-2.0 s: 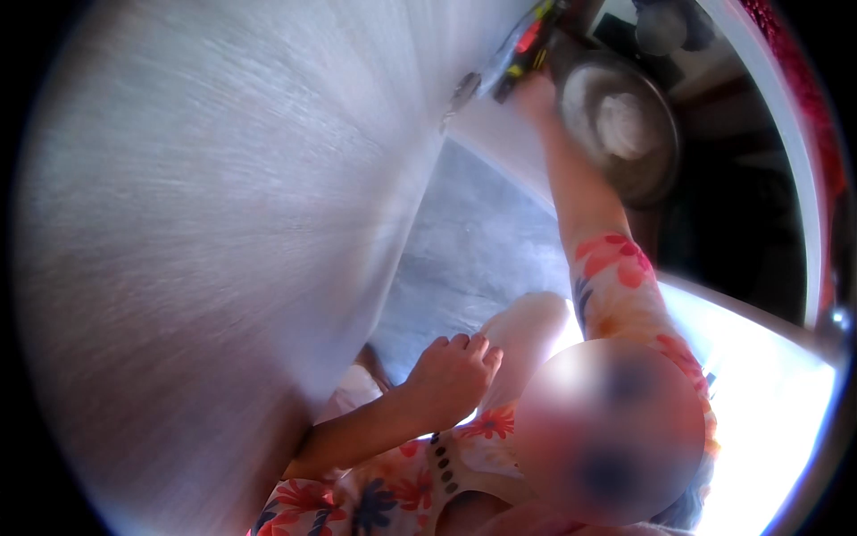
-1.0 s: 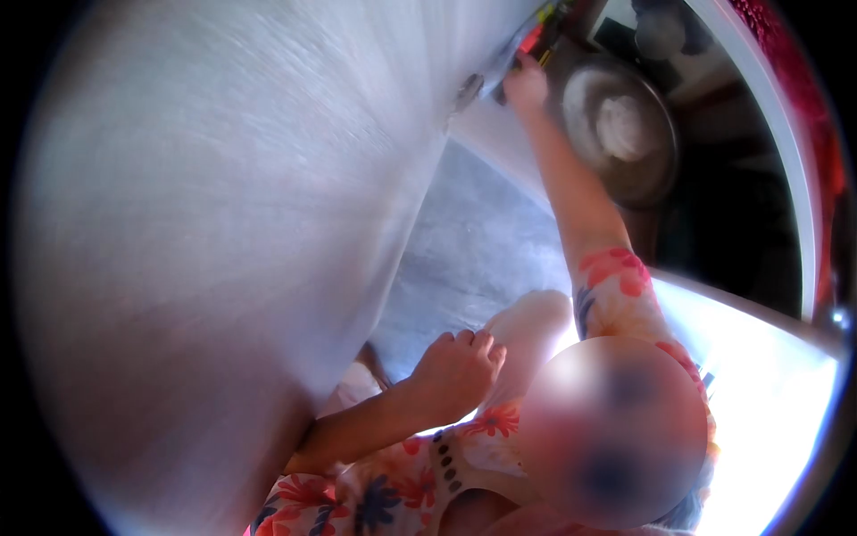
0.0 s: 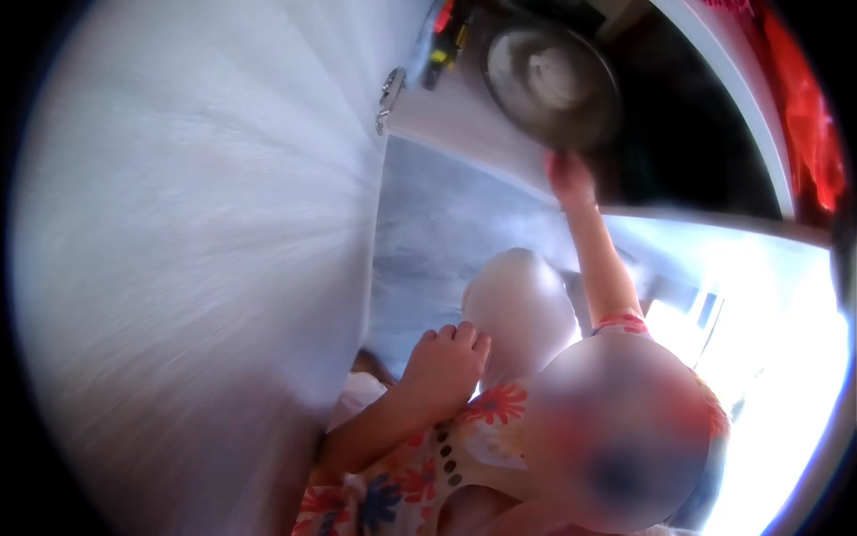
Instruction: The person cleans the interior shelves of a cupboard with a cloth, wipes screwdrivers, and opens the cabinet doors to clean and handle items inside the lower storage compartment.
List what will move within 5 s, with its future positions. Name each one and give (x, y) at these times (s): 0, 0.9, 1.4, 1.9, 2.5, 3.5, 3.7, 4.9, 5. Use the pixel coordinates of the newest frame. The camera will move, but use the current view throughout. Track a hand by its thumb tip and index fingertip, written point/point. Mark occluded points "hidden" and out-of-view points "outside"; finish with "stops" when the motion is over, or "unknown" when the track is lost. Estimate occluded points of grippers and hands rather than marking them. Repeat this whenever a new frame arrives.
left-hinged pale wood cabinet door: (201, 255) (201, 255) (201, 255) (124, 350) hidden outside outside outside hidden
left hand: (466, 366)/(480, 337) (462, 362)/(474, 338) (450, 368)/(454, 345) (305, 470)/(301, 452) unknown
right hand: (573, 147)/(563, 146) (520, 181)/(507, 180) (532, 353)/(527, 347) (538, 358)/(540, 353) (609, 472)/(604, 464) unknown

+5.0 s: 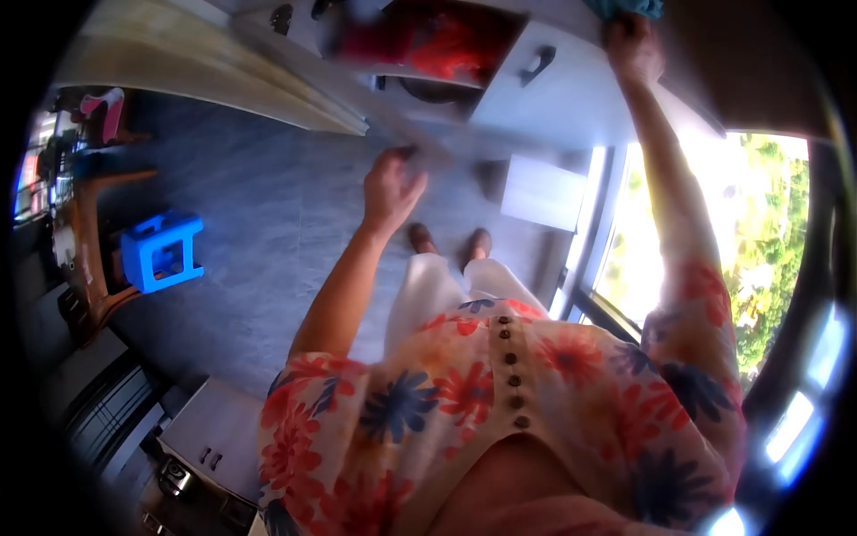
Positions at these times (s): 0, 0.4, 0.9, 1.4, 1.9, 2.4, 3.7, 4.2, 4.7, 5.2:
left-hinged pale wood cabinet door: (351, 91) (314, 141) (311, 140) (314, 132) (314, 137) (311, 149) (304, 151) stops
right-hinged pale wood cabinet door: (576, 94) (576, 94) (576, 94) (576, 94) (590, 114) (623, 191) (626, 184) (620, 205) stops
teal cloth: (627, 8) outside outside outside stops
red plastic bag: (449, 48) (449, 48) (449, 48) (449, 48) (449, 48) (449, 48) (449, 48) (449, 48) (449, 48) (482, 34)
left hand: (422, 173)/(411, 154) (336, 241)/(328, 225) (319, 235)/(310, 219) (321, 238)/(305, 214) (318, 249)/(301, 229) (316, 254)/(304, 240) unknown
right hand: (621, 23)/(623, 17) (633, 13)/(632, 8) (613, 90)/(605, 76) (568, 74)/(574, 60) (572, 93)/(579, 98) (611, 255)/(613, 255) (646, 293)/(645, 287) (553, 303)/(549, 299) (519, 98)/(529, 82) (465, 27)/outside

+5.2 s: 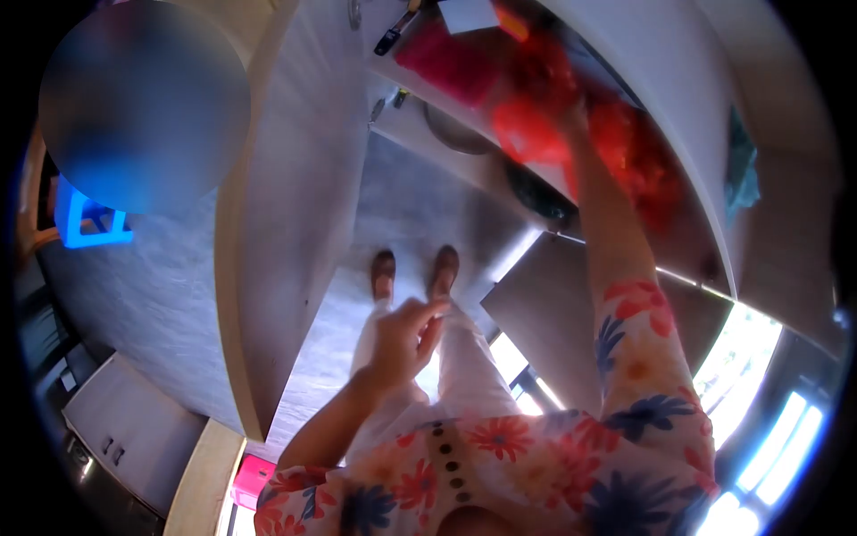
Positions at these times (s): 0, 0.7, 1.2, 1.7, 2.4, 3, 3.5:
white scraper with yellow handle: (467, 15) (467, 15) (462, 14) (416, 195) (416, 242) (410, 256) (407, 271)
red plastic bag: (549, 123) (537, 140) (528, 139) (528, 139) (528, 139) (537, 134) (552, 144)
left hand: (438, 319)/(444, 307) (433, 271)/(436, 258) (429, 259)/(429, 247) (424, 190)/(428, 183) (429, 239)/(431, 237) (423, 255)/(426, 257) (420, 270)/(419, 266)
right hand: (529, 102)/(571, 83) (513, 71)/(522, 45) (479, 31)/(479, 27) (490, 63)/(487, 72) (484, 17)/(498, 19) (576, 49)/(553, 47) (611, 67)/(594, 62)

